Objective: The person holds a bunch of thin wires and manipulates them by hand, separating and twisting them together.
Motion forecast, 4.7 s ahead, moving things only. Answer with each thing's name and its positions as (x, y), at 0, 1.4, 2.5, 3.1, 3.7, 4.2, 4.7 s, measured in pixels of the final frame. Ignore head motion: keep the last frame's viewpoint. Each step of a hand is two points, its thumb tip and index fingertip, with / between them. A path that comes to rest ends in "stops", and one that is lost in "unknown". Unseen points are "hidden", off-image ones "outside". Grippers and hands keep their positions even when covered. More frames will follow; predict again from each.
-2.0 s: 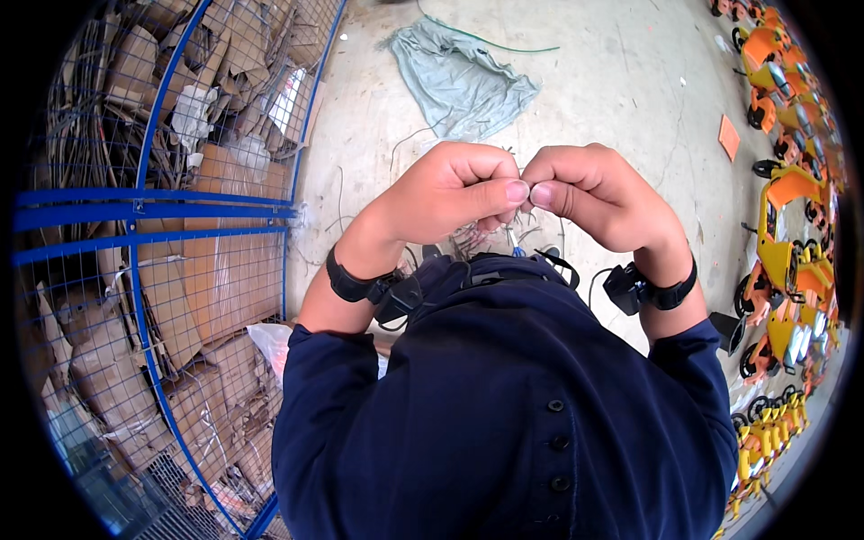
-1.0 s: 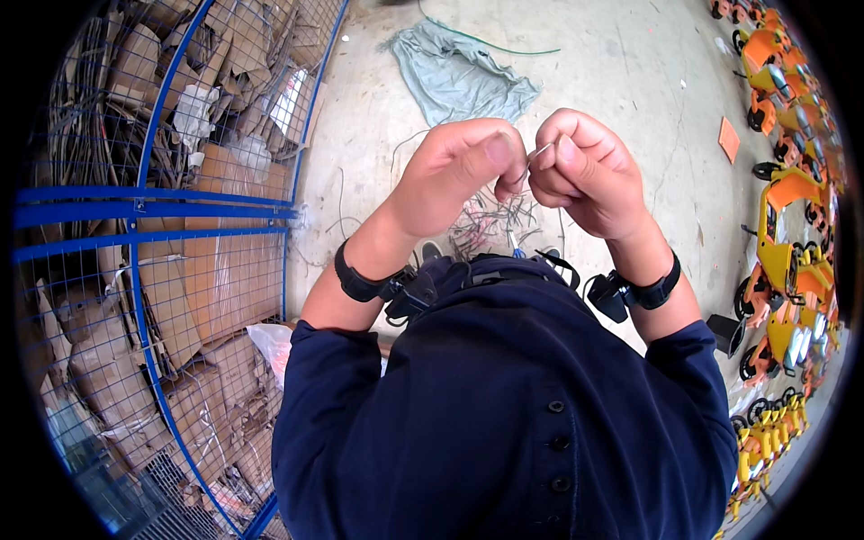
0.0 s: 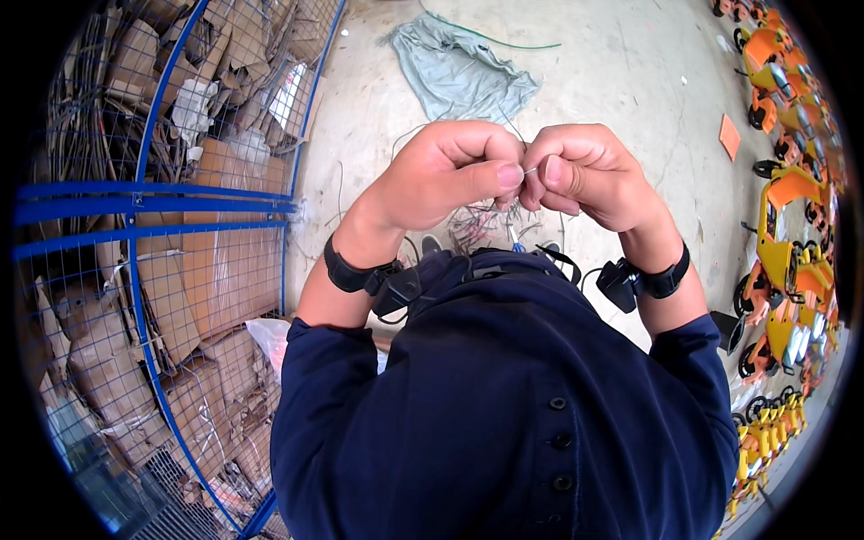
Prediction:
thin dark wire strands: (528, 171) (535, 158) (529, 181) (556, 144) (558, 149) (547, 165) (540, 167)
left hand: (511, 173)/(504, 191) (528, 163)/(511, 171) (523, 183)/(509, 198) (537, 209)/(528, 229) (537, 169)/(553, 124) (524, 162)/(535, 156) (502, 168)/(532, 152)
right hand: (547, 163)/(535, 192) (543, 172)/(533, 176) (541, 170)/(538, 202) (598, 121)/(609, 168) (580, 144)/(576, 177) (569, 167)/(561, 195) (560, 171)/(548, 172)

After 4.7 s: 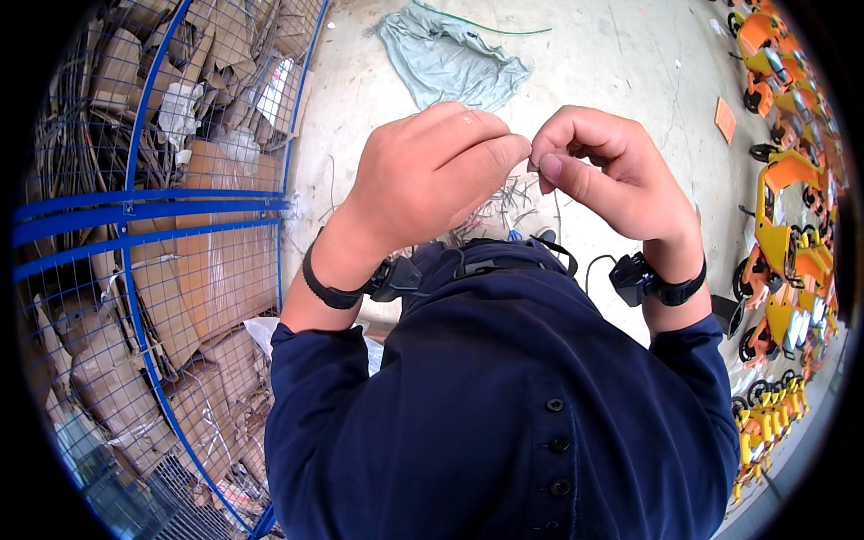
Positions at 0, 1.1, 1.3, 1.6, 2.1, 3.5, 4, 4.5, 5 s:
thin dark wire strands: (531, 158) (517, 145) (524, 144) (520, 117) (514, 120) (526, 166) (546, 110) (531, 123) (510, 121)
left hand: (491, 160)/(522, 142) (496, 139)/(506, 128) (500, 140)/(509, 130) (499, 129)/(503, 109) (497, 136)/(503, 120) (510, 154)/(502, 180) (475, 117)/(488, 167) (531, 146)/(514, 117) (508, 119)/(498, 118)
right hand: (552, 163)/(540, 164) (537, 166)/(532, 167) (537, 162)/(532, 168) (539, 138)/(531, 140) (534, 144)/(527, 136) (542, 161)/(537, 182) (626, 134)/(609, 139) (554, 142)/(538, 150) (531, 146)/(526, 146)

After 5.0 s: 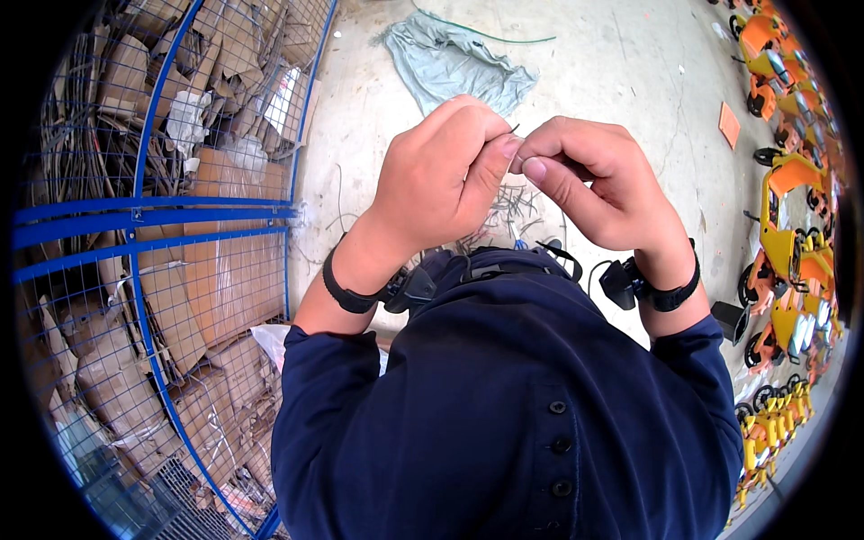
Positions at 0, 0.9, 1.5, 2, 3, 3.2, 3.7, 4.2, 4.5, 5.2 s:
thin dark wire strands: (516, 143) (514, 162) (526, 209) (514, 164) (529, 177) (529, 170) (527, 138) (537, 140) (545, 152) (531, 176)
left hand: (514, 141)/(504, 140) (494, 159)/(496, 158) (504, 208)/(502, 216) (509, 159)/(496, 160) (488, 156)/(492, 193) (479, 140)/(483, 188) (528, 166)/(526, 116) (531, 159)/(523, 142) (536, 171)/(526, 155) (513, 190)/(514, 173)
right hand: (536, 167)/(531, 167) (529, 172)/(527, 177) (547, 212)/(535, 223) (528, 176)/(527, 179) (570, 165)/(545, 179) (576, 155)/(553, 172) (562, 132)/(543, 153) (569, 136)/(553, 153) (570, 142)/(553, 159) (559, 181)/(549, 195)

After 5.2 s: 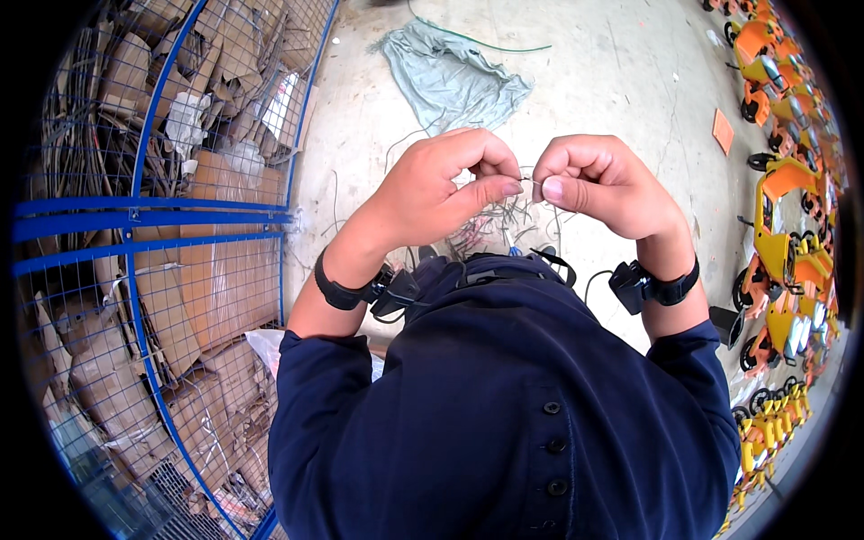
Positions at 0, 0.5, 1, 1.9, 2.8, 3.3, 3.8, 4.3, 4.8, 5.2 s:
thin dark wire strands: (527, 177) (555, 137) (528, 156) (532, 172) (539, 177) (525, 188) (516, 158) (512, 161) (521, 210) (541, 203)
left hand: (509, 190)/(510, 174) (446, 144)/(442, 139) (530, 166)/(507, 165) (493, 145)/(496, 216) (516, 169)/(528, 150) (506, 184)/(509, 180) (479, 143)/(470, 135) (509, 164)/(497, 163) (512, 200)/(502, 219) (510, 231)/(501, 245)
right hand: (554, 181)/(543, 195) (613, 135)/(596, 153) (538, 173)/(531, 174) (582, 168)/(562, 192) (570, 181)/(560, 192) (548, 190)/(540, 182) (547, 183)/(536, 185) (527, 176)/(524, 177) (535, 210)/(527, 221) (577, 208)/(561, 229)

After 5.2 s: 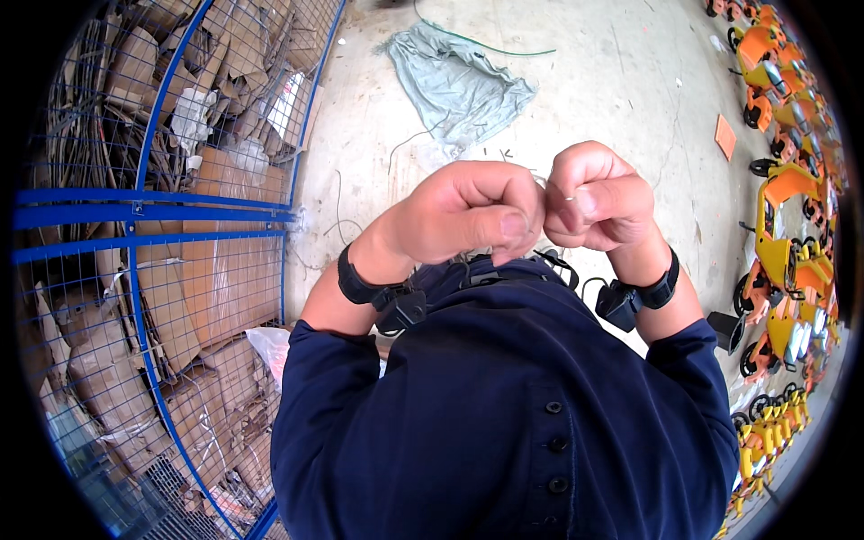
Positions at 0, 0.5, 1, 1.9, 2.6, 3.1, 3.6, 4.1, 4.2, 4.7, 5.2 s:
thin dark wire strands: (547, 193) (533, 153) (537, 175) (526, 184) (526, 162) (530, 126) (529, 129) (525, 130) (525, 129) (529, 134) (525, 136)
left hand: (516, 219)/(507, 235) (522, 171)/(526, 135) (517, 174)/(511, 161) (509, 183)/(504, 176) (513, 155)/(509, 150) (510, 139)/(513, 123) (508, 146)/(520, 129) (499, 143)/(508, 130) (501, 143)/(512, 130) (504, 156)/(518, 140) (496, 148)/(510, 133)
right hand: (581, 200)/(566, 219) (560, 180)/(543, 195) (554, 177)/(544, 183) (551, 195)/(536, 198) (540, 176)/(529, 177) (544, 142)/(536, 146) (541, 149)/(538, 155) (538, 148)/(529, 157) (538, 147)/(531, 159) (538, 157)/(535, 164) (536, 156)/(529, 174)

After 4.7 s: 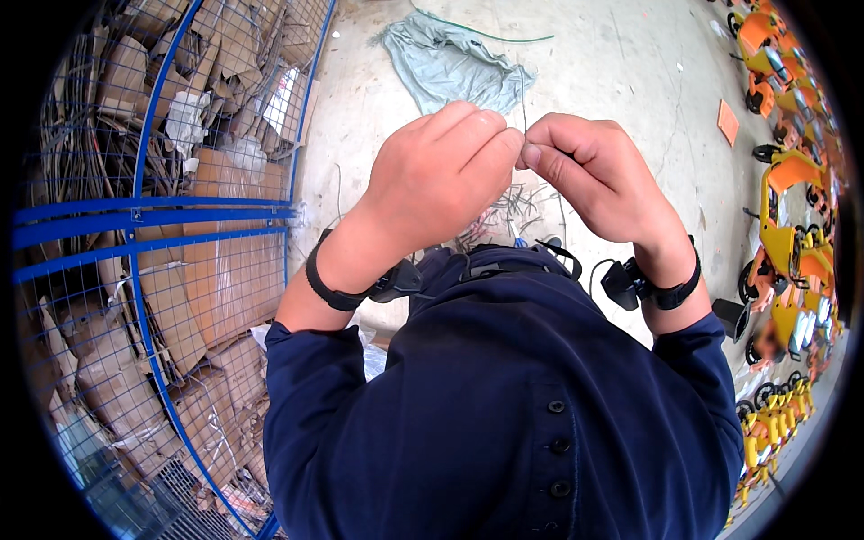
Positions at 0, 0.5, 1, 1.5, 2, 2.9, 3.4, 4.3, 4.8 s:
thin dark wire strands: (525, 130) (521, 133) (519, 147) (517, 142) (511, 134) (512, 144) (512, 141) (506, 142) (510, 137)
left hand: (499, 154)/(513, 137) (490, 146)/(504, 130) (495, 146)/(503, 136) (499, 140)/(499, 131) (494, 127)/(494, 122) (496, 132)/(495, 127) (496, 132)/(492, 129) (488, 137)/(480, 135) (492, 133)/(484, 149)
right hand: (535, 155)/(532, 161) (532, 154)/(526, 172) (534, 152)/(528, 159) (527, 159)/(527, 151) (528, 146)/(514, 147) (522, 156)/(508, 163) (529, 151)/(521, 146) (527, 149)/(525, 136) (537, 133)/(528, 127)

